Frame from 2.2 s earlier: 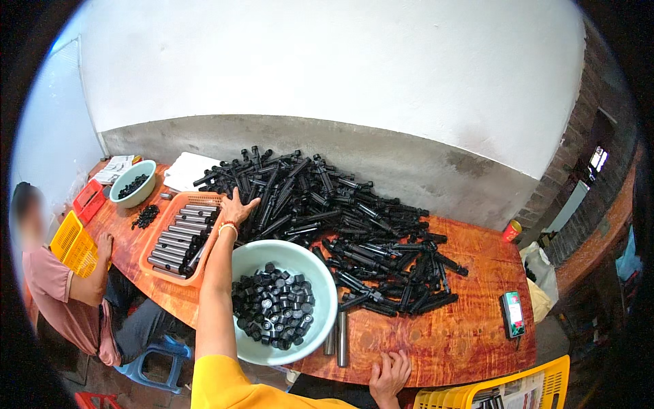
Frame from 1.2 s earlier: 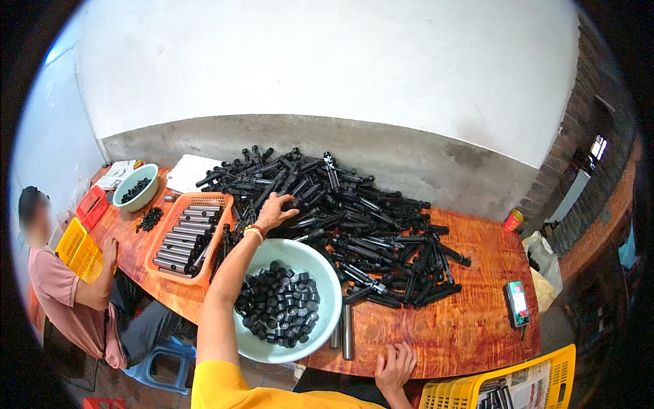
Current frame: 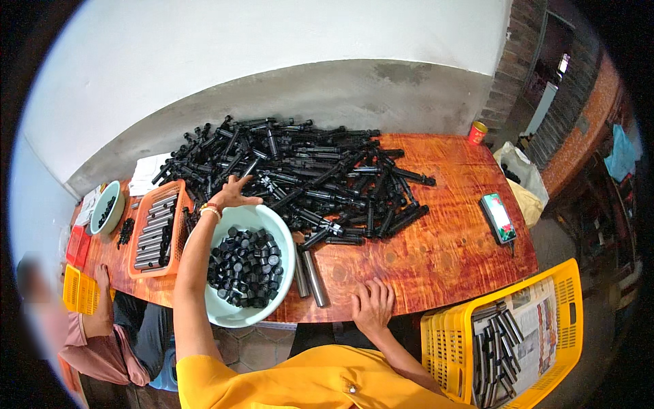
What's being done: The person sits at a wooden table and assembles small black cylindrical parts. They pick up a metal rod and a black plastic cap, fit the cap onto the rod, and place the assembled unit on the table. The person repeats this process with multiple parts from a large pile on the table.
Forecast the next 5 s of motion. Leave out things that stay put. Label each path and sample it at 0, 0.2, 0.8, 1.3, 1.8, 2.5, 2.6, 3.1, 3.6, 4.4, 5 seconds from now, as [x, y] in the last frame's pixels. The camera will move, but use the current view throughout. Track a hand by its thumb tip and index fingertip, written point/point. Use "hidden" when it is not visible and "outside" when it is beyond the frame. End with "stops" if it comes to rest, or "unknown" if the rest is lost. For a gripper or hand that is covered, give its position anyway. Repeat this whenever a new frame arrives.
metal tube with side hole: [314, 278] [314, 278] [314, 278] [314, 278] [314, 278] [310, 273] [313, 281] [327, 279] [337, 281] [342, 272] [365, 269]
metal tube with side hole: [300, 272] [300, 272] [300, 272] [300, 272] [300, 272] [300, 272] [300, 272] [311, 260] [322, 259] [316, 263] [323, 269]
left hand: [259, 205]/[250, 175] [262, 193]/[250, 176] [261, 192]/[252, 172] [274, 183]/[265, 163] [273, 188]/[266, 166] [306, 322]/[303, 307] [318, 312]/[304, 286] [346, 306]/[335, 280] [355, 308]/[343, 277] [331, 291]/[319, 269] [328, 290]/[317, 274]
right hand: [356, 295]/[362, 285] [355, 294]/[362, 284] [357, 295]/[363, 284] [359, 294]/[364, 285] [360, 294]/[364, 283] [309, 293]/[312, 271] [321, 281]/[325, 260] [344, 238]/[348, 225] [367, 230]/[366, 211] [345, 291]/[353, 267] [373, 286]/[374, 268]

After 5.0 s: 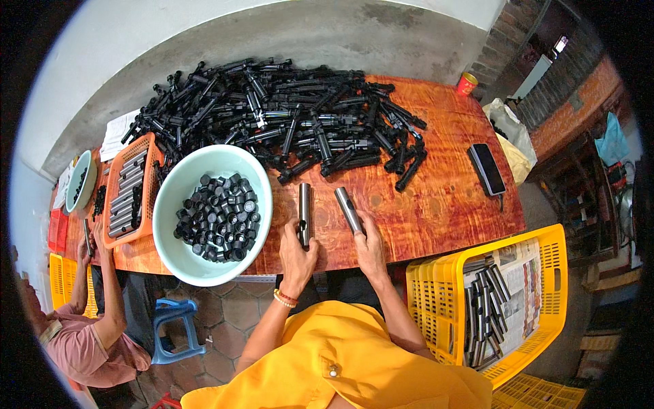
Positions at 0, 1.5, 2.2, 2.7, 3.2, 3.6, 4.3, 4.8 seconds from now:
metal tube with side hole: [349, 214] [348, 210] [309, 232] [300, 239] [305, 246] [312, 249] [300, 252] [293, 264]
metal tube with side hole: [305, 214] [303, 209] [302, 209] [301, 213] [295, 212] [276, 237] stops
bunch of metal tubes: hidden hidden [511, 284] [502, 286] [494, 283] [496, 283] [445, 226] [310, 207]
left hand: [310, 237]/[298, 220] [309, 214]/[293, 198] [297, 222]/[315, 230] [296, 231]/[310, 238] [302, 238]/[315, 246] [311, 240]/[320, 250] [301, 246]/[312, 254] [294, 259]/[306, 265]
right hand: [358, 232]/[359, 212] [355, 229]/[359, 210] [340, 266]/[342, 249] [503, 301]/[515, 280] [490, 296]/[500, 278] [494, 298]/[504, 286] [438, 253]/[446, 217] [304, 213]/[322, 183]

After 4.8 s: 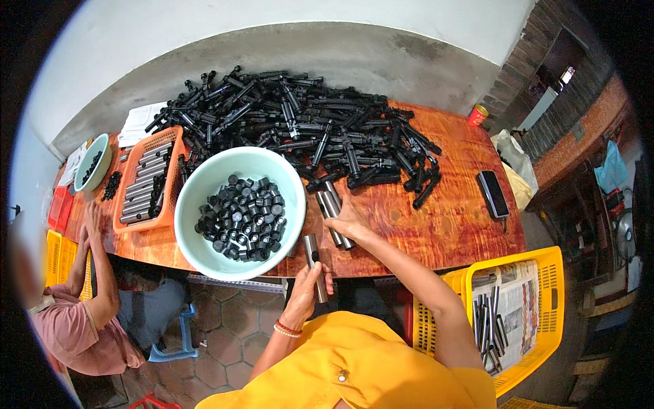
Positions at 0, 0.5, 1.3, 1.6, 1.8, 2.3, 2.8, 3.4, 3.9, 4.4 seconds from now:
metal tube with side hole: [316, 268] [313, 263] [311, 262] [311, 263] [311, 263] [311, 262] [310, 263] [318, 274] [332, 231] [330, 209]
black plastic insert rod: hidden [352, 157] [352, 157] [352, 157] [352, 157] [352, 157] [352, 157] [356, 151] [400, 210] [399, 243]
right hand: [326, 222]/[344, 196] [326, 214]/[340, 200] [357, 209]/[361, 208] [353, 214]/[358, 213] [353, 215]/[357, 214] [353, 218]/[357, 216] [354, 189]/[359, 180] [355, 163]/[361, 150] [396, 199]/[384, 202] [397, 234]/[379, 240]

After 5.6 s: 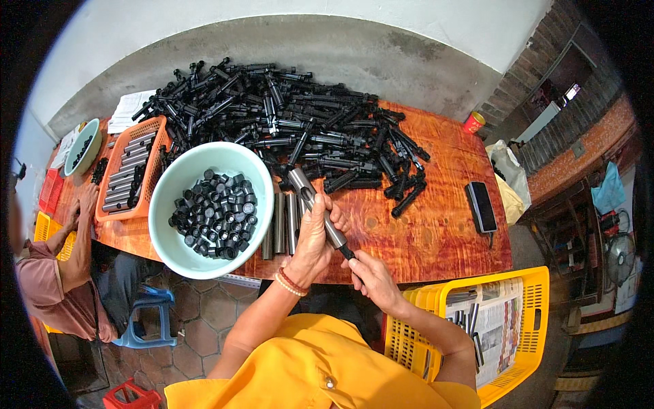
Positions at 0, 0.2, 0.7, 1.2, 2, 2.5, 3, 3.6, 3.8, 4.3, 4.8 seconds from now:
metal tube with side hole: [317, 208] [330, 214] [332, 215] [334, 219] [331, 217] [305, 218] [305, 226] [302, 226] [293, 216] [294, 225] [291, 232]
black plastic insert rod: [350, 257] [355, 261] [360, 281] [360, 277] [357, 254] [356, 262] [350, 262] [352, 267] [345, 257] [339, 263] [342, 273]
left hand: [317, 194]/[331, 207] [335, 202]/[343, 217] [336, 204]/[346, 219] [342, 210]/[348, 223] [339, 209]/[344, 224] [298, 186]/[311, 211] [313, 203]/[307, 225] [306, 201]/[299, 222] [294, 190]/[289, 213] [299, 202]/[293, 224] [298, 211]/[292, 235]
right hand: [352, 259]/[350, 271] [353, 259]/[349, 269] [353, 258]/[350, 273] [357, 258]/[354, 272] [352, 256]/[354, 260] [344, 268]/[355, 263] [349, 270]/[365, 267] [375, 284]/[379, 213] [443, 322]/[449, 242] [552, 323]/[566, 260] [328, 282]/[344, 268]

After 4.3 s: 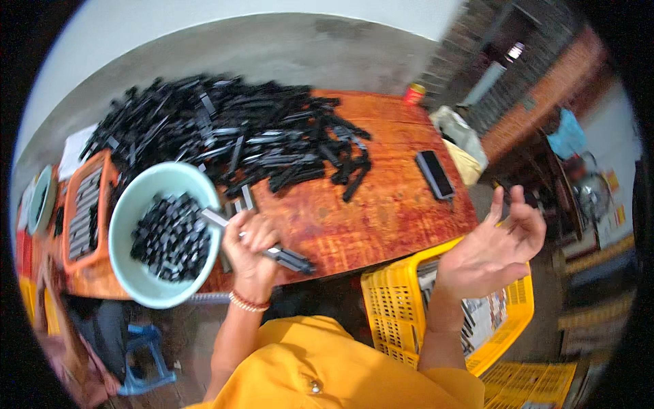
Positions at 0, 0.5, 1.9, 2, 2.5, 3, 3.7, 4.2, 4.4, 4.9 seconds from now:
metal tube with side hole: [240, 233] [237, 240] [219, 236] [224, 247] [235, 246] [215, 245] [216, 252] [209, 250] [222, 251] [233, 260]
black plastic insert rod: [293, 261] [298, 270] hidden hidden [271, 271] [265, 267] [263, 274] [254, 273] [264, 275] [272, 286]
left hand: [241, 209]/[239, 232] [239, 218]/[239, 243] [209, 214]/[213, 237] [220, 219]/[223, 243] [239, 223]/[237, 249] [216, 225]/[220, 246] [219, 234]/[220, 257] [210, 230]/[211, 253] [221, 232]/[222, 253] [239, 241]/[238, 262]
right hand: [531, 277]/[530, 209] [288, 282]/[300, 264] [220, 273]/[224, 198] [227, 252]/[230, 189] [267, 252]/[261, 191] [259, 280]/[268, 258] [256, 283]/[272, 275] [271, 272]/[287, 226] [317, 313]/[332, 223] [322, 239]/[306, 209]

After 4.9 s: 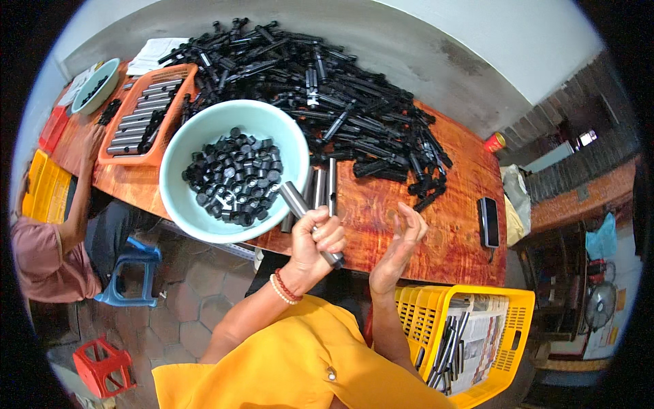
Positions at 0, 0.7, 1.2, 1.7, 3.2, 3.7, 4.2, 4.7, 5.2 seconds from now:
metal tube with side hole: [311, 224] [302, 260] [298, 261] [298, 258] [357, 242] [357, 243] [358, 245] [358, 246] hidden
black plastic cap: hidden hidden [241, 189] [280, 173] [374, 235] [374, 239] [374, 243] [372, 246] hidden
left hand: [325, 209]/[314, 228] [322, 258]/[312, 268] [318, 257]/[309, 269] [319, 257]/[310, 268] [370, 244]/[369, 233] [370, 246]/[367, 237] [370, 246]/[368, 237] [367, 251]/[367, 241] [363, 252]/[363, 237]
right hand: [414, 239]/[403, 207] [263, 186]/[252, 181] [256, 191]/[244, 190] [284, 174]/[275, 166] [371, 247]/[381, 240] [370, 250]/[380, 240] [372, 252]/[377, 234] [372, 256]/[374, 233] [315, 237]/[337, 238]

